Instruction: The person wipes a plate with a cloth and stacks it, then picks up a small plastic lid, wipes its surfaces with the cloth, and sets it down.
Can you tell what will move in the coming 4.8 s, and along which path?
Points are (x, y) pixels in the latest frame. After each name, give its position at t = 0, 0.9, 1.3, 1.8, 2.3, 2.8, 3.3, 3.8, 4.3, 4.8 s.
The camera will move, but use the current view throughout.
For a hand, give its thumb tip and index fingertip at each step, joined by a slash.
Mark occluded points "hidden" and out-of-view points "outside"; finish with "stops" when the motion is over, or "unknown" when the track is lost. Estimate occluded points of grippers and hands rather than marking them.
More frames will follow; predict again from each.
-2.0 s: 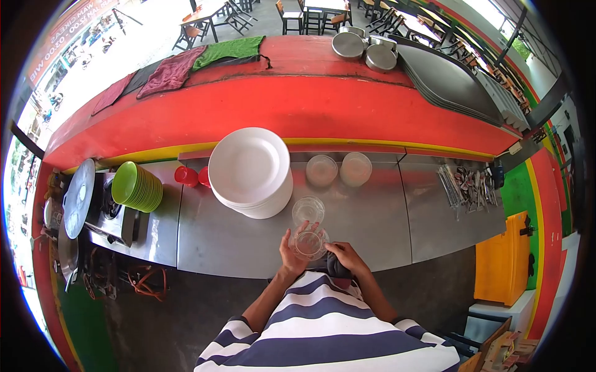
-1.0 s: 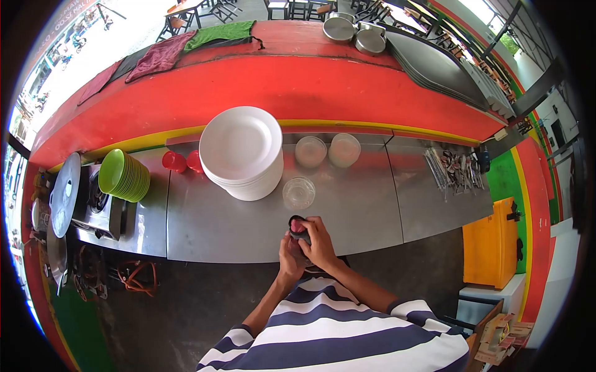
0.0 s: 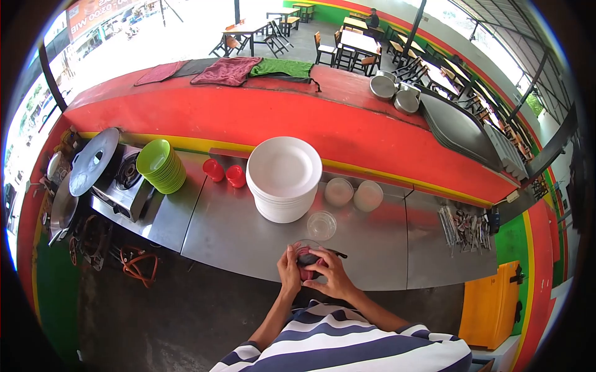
dark gray and pink cloth: (310, 265) (406, 254) (409, 253) (412, 262) (408, 253) (399, 260) (426, 273) (430, 243) (429, 276) (425, 276)
small clear plate: (305, 255) (393, 268) (408, 252) (404, 277) (405, 264) (383, 266) (410, 281) (420, 269) (410, 281) (411, 268)
left hand: (290, 245)/(301, 243) (393, 251)/(390, 251) (405, 256)/(400, 250) (401, 264)/(397, 264) (404, 253)/(395, 260) (376, 266)/(378, 268) (395, 270)/(397, 267) (420, 276)/(414, 276) (407, 273)/(410, 270) (405, 269)/(411, 266)
right hand: (307, 280)/(309, 269) (402, 263)/(404, 238) (407, 257)/(407, 248) (412, 271)/(409, 256) (407, 261)/(404, 247) (401, 268)/(400, 253) (434, 274)/(421, 265) (440, 240)/(425, 235) (426, 284)/(431, 264) (422, 285)/(426, 266)

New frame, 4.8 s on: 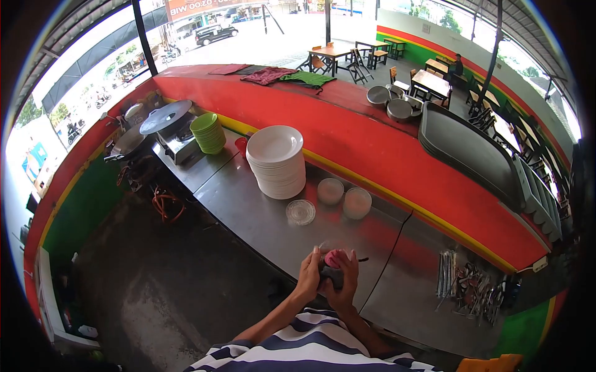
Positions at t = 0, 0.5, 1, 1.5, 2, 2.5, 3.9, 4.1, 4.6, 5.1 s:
dark gray and pink cloth: (333, 268) (350, 257) (330, 254) (317, 219) (315, 219) (323, 225) (333, 228) (327, 210) (326, 206) (339, 223)
small clear plate: (330, 257) (327, 264) (312, 261) (305, 217) (301, 208) stops
small clear plate: (331, 191) (331, 191) (331, 191) (331, 191) (331, 191) (331, 191) (303, 212) (299, 213) (313, 218) (327, 231)
left hand: (316, 248)/(331, 255) (316, 250)/(330, 256) (306, 252)/(313, 250) (298, 223)/(305, 214) (296, 218)/(308, 209) (298, 219)/(308, 209) (295, 192)/(301, 199) (293, 193)/(300, 202) (312, 199)/(322, 210) (330, 216)/(337, 228)
right hand: (327, 276)/(338, 256) (354, 256)/(350, 250) (335, 246)/(328, 248) (324, 211)/(317, 211) (322, 215)/(317, 213) (322, 226)/(332, 223) (336, 229)/(338, 228) (331, 211)/(334, 205) (326, 207)/(337, 196) (341, 228)/(352, 212)

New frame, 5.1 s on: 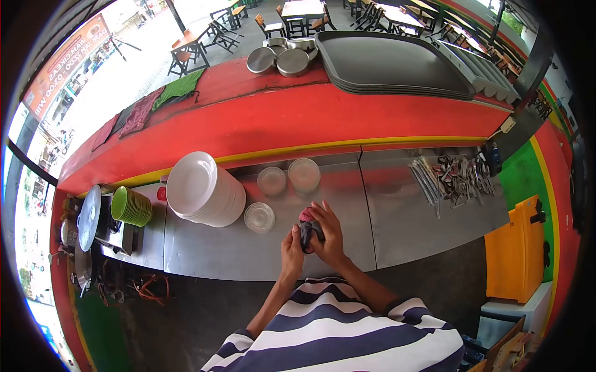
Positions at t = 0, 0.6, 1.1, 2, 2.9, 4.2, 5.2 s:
dark gray and pink cloth: (308, 229) (345, 229) (370, 246) (350, 262) (360, 234) (372, 242) (350, 233)
small clear plate: (302, 237) (342, 253) (347, 258) (345, 244) (344, 244) (360, 259) (339, 251)
left hand: (295, 226)/(308, 229) (329, 245)/(338, 243) (340, 242)/(347, 240) (332, 244)/(344, 225) (342, 246)/(348, 223) (349, 245)/(348, 256) (323, 249)/(336, 250)
right hand: (314, 232)/(313, 210) (350, 222)/(345, 210) (378, 240)/(362, 227) (348, 264)/(348, 252) (359, 229)/(364, 220) (372, 237)/(374, 231) (349, 232)/(348, 219)

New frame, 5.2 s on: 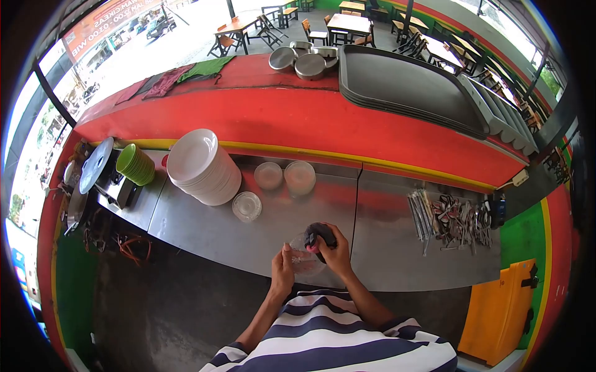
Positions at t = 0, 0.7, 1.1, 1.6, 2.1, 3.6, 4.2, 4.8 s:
dark gray and pink cloth: (319, 239) (295, 247) (262, 229) (253, 222) (266, 233) (249, 200) (268, 239) (272, 240)
small clear plate: (305, 255) (270, 235) (254, 213) (248, 206) stops
small clear plate: (268, 175) (268, 175) (268, 175) (268, 175) (268, 175) (255, 185) (285, 224) (277, 243)
left hand: (286, 246)/(301, 252) (259, 239)/(262, 232) (248, 227)/(253, 216) (243, 221)/(249, 212) (254, 203)/(256, 192) (233, 181)/(258, 179) (260, 221)/(284, 216) (263, 239)/(286, 234)
right hand: (317, 237)/(320, 225) (300, 233)/(292, 236) (264, 214)/(259, 215) (254, 212)/(253, 210) (265, 229)/(272, 226) (247, 202)/(262, 182) (270, 245)/(272, 222) (277, 240)/(274, 217)

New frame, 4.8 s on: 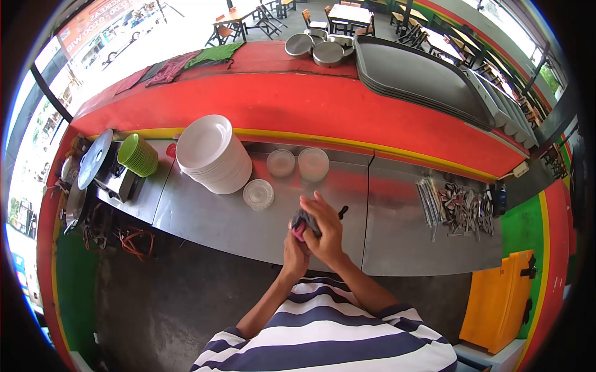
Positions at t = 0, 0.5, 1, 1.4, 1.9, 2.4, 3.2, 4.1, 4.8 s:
dark gray and pink cloth: (304, 225) (299, 231) (323, 239) (339, 223) (309, 237) (315, 243) (305, 260) (322, 240) (346, 248)
small clear plate: (303, 229) (298, 235) (305, 231) (309, 231) (301, 253) (306, 257) (298, 241) (306, 249) (318, 254)
left hand: (289, 225)/(312, 219) (280, 228)/(300, 219) (270, 228)/(289, 231) (279, 230)/(295, 222) (292, 243)/(301, 221) (303, 253)/(305, 226) (290, 244)/(296, 216) (303, 246)/(305, 218) (297, 239)/(311, 229)
right hand: (309, 225)/(307, 201) (297, 242)/(298, 220) (333, 224)/(315, 218) (340, 215)/(332, 216) (305, 238)/(310, 226) (311, 240)/(315, 232) (302, 257)/(299, 249) (319, 238)/(319, 227) (362, 241)/(346, 230)

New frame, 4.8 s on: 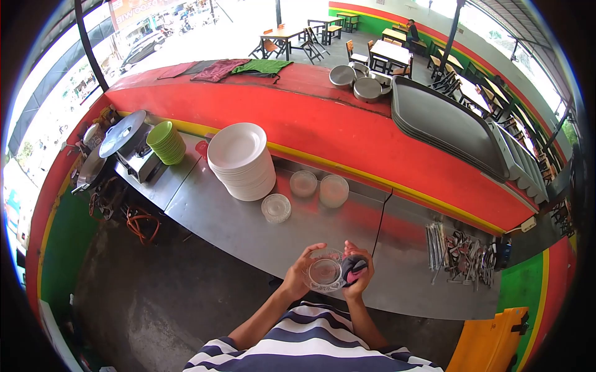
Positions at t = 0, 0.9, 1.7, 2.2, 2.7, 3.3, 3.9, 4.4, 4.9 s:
dark gray and pink cloth: (353, 269) (340, 256) (311, 264) (307, 263) (314, 264) (287, 225) (283, 211) (281, 203) (287, 206)
small clear plate: (325, 271) (324, 273) (303, 269) (297, 267) (290, 258) (275, 221) (274, 203) stops
left hand: (310, 253)/(324, 247) (326, 260)/(318, 268) (293, 244)/(300, 239) (290, 257)/(306, 241) (276, 243)/(283, 233) (264, 222)/(261, 212) (262, 205)/(261, 194) (265, 198)/(268, 195) (266, 197)/(268, 192)
right hand: (369, 264)/(356, 252) (343, 246)/(340, 247) (307, 266)/(312, 259) (305, 264)/(310, 254) (315, 254)/(313, 250) (289, 221)/(290, 219) (284, 203)/(288, 205) (281, 197)/(290, 197) (286, 200)/(291, 202)

